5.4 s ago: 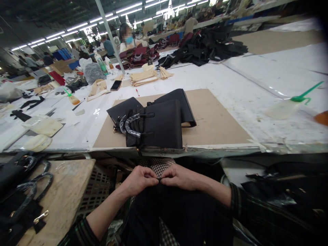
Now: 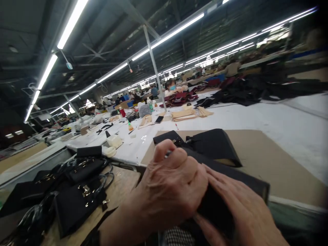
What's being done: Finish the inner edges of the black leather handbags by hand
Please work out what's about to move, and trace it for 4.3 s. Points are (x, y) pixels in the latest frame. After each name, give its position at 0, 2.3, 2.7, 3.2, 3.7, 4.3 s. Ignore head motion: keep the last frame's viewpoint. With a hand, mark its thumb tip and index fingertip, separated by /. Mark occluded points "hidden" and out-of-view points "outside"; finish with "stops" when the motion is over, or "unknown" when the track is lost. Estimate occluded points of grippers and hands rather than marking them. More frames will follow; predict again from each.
black leather handbag: (218, 195) outside (184, 243) (179, 242) (180, 244) outside
left hand: (197, 171)/(194, 173) outside outside/(163, 243) (152, 224)/(149, 229) (154, 223)/(148, 230) (165, 213)/(164, 219)
right hand: (205, 208)/(206, 178) outside/(237, 243) (171, 207)/(168, 205) (172, 205)/(175, 207) (176, 204)/(179, 206) (175, 206)/(176, 209)

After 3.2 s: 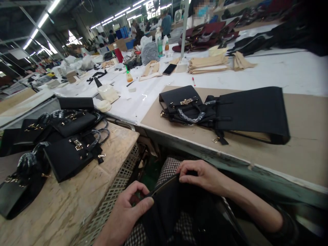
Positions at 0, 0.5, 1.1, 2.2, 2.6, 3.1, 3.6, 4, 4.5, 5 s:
black leather handbag: (182, 215) (183, 214) (182, 217) (179, 214) (189, 212) outside (212, 240) (217, 241) (216, 245) outside
left hand: (152, 198)/(148, 198) (154, 194)/(147, 197) (170, 185)/(167, 190) (183, 183)/(179, 181) (188, 187)/(190, 181) (174, 204)/(183, 202) (202, 203)/(204, 207) (203, 202)/(196, 206) (205, 207)/(199, 211) (201, 207)/(196, 207)
right hand: (180, 180)/(183, 182) (184, 177)/(188, 180) (182, 177)/(183, 180) (187, 179)/(190, 181) (228, 243)/(225, 194) outside/(242, 234) outside/(235, 217) (265, 235)/(243, 236) (254, 238)/outside (208, 213)/(227, 226)

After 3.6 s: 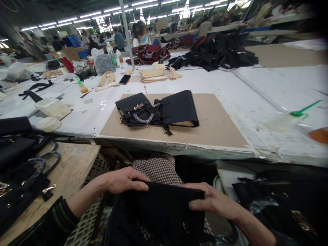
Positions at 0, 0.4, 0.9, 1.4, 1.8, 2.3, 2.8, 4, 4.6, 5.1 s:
black leather handbag: (159, 215) (162, 214) (161, 218) (162, 219) (162, 213) (163, 213) (164, 212) (142, 193) (161, 218) (162, 217)
left hand: (148, 189)/(154, 191) (150, 187)/(148, 194) (150, 191)/(149, 196) (148, 192)/(148, 195) (140, 187)/(141, 189) (141, 181)/(145, 182) (142, 182)/(140, 190) (135, 188)/(130, 190) (141, 189)/(144, 187) (144, 187)/(148, 186)
right hand: (192, 209)/(175, 188) (187, 191)/(180, 199) (181, 196)/(189, 209) (154, 194)/(167, 197) (161, 191)/(169, 199) (156, 187)/(149, 187) (150, 184)/(158, 191) unknown

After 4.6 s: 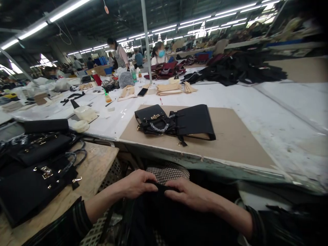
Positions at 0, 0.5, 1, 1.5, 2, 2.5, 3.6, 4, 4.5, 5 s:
black leather handbag: (177, 220) (178, 220) (176, 221) (177, 217) (178, 222) (174, 223) (168, 218) (166, 205) (166, 203) (167, 202)
left hand: (158, 190)/(161, 190) (161, 189)/(165, 189) (161, 189)/(160, 186) (157, 193)/(157, 185) (160, 198)/(156, 190) (158, 204)/(151, 193) (155, 192)/(158, 190) (153, 189)/(156, 186) (157, 188)/(157, 182) (159, 188)/(158, 181)
right hand: (167, 194)/(169, 201) (167, 194)/(169, 203) (168, 194)/(165, 197) (166, 190)/(165, 196) (169, 200)/(167, 200) (167, 202)/(165, 201) (159, 197)/(160, 198) (160, 194)/(157, 195) (161, 195)/(158, 195) (162, 196)/(158, 195)

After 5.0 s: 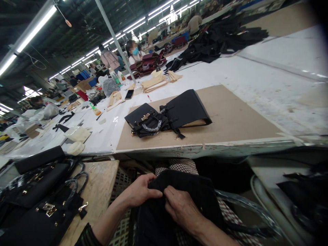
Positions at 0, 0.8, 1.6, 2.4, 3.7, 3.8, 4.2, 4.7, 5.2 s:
black leather handbag: (177, 208) (179, 212) (176, 218) (172, 217) (182, 213) (182, 213) (183, 214) stops
left hand: (162, 197)/(161, 188) (161, 181)/(161, 187) (157, 184)/(158, 186) (159, 193)/(161, 190) (163, 186)/(164, 187) (163, 186)/(164, 186) (165, 186)/(167, 186) (168, 184)/(172, 184) (169, 184)/(172, 186)
right hand: (171, 202)/(166, 202) (172, 205)/(168, 208) (172, 209)/(167, 211) (185, 241)/(189, 240) (177, 188)/(172, 182) (177, 188)/(173, 182) (177, 188)/(174, 183) (179, 185)/(175, 183) (179, 185)/(175, 183)

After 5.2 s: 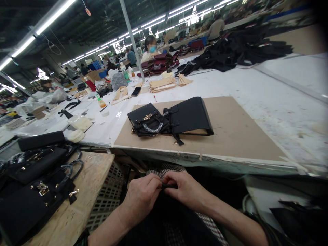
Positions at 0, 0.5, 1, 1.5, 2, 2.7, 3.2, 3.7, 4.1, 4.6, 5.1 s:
black leather handbag: (168, 220) (169, 220) (168, 220) (170, 221) (169, 223) (169, 224) (170, 223) (168, 227) (166, 225) (168, 227) (169, 229)
left hand: (158, 187)/(161, 190) (158, 188)/(162, 189) (157, 187)/(159, 190) (159, 189)/(161, 190) (160, 191)/(162, 191) (159, 191)/(165, 189) (159, 190)/(160, 192) (158, 195)/(160, 196) (153, 191)/(156, 191) (153, 197)/(161, 189) (153, 200)/(157, 202)
right hand: (168, 190)/(164, 188) (169, 191)/(164, 188) (167, 191)/(162, 188) (169, 192)/(165, 187) (166, 193)/(163, 190) (168, 192)/(164, 189) (168, 191)/(165, 190) (163, 192)/(163, 194) (158, 188)/(160, 191) (156, 188)/(159, 192) (160, 187)/(160, 191)

